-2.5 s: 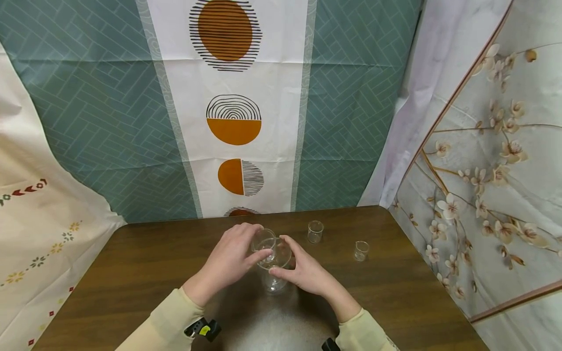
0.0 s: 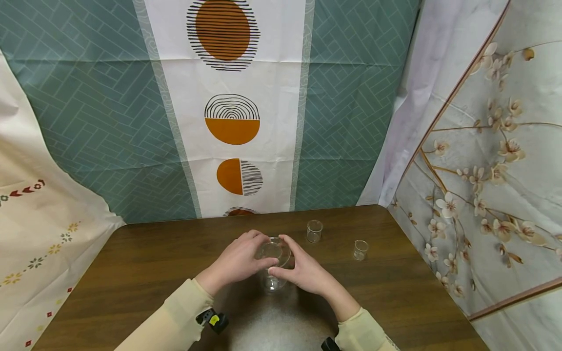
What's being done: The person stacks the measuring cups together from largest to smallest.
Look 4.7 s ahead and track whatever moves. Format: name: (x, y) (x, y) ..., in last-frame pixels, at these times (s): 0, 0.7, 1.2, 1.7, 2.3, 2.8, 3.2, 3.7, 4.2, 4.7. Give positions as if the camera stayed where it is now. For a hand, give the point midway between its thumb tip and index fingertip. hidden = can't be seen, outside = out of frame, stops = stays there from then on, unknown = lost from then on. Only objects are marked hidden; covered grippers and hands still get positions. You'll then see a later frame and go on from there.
medium glass measuring cup: (271, 259) (272, 262) (271, 266) (272, 270) (272, 273) stops

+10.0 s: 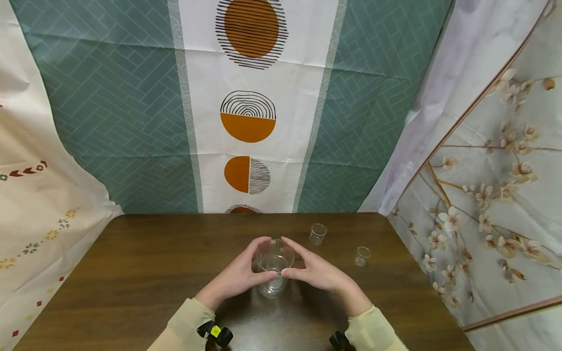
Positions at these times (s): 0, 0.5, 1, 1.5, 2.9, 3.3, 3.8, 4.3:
right hand: (280, 255) (293, 253) (305, 244) (312, 239) (316, 231) (318, 230) stops

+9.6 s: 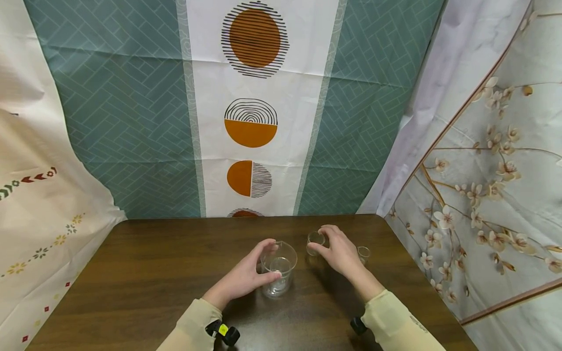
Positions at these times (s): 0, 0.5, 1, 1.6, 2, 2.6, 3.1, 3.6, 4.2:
small glass measuring cup: (315, 243) (315, 242) (315, 241) (314, 240) (312, 240) (307, 239) (302, 239) (298, 240) (292, 241)
right hand: (311, 239) (312, 239) (312, 239) (311, 237) (308, 237) (302, 236) (297, 236) (292, 237) (288, 237)

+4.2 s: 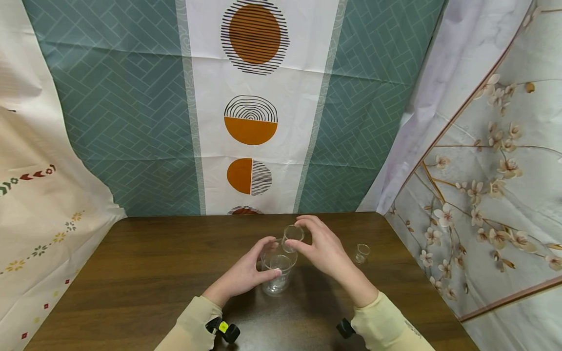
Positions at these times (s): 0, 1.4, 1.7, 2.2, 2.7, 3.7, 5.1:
small glass measuring cup: (292, 239) (284, 241) (283, 243) (282, 246) (283, 250) (281, 257) (277, 263)
right hand: (288, 235) (279, 237) (277, 239) (277, 243) (277, 248) (275, 254) (274, 261)

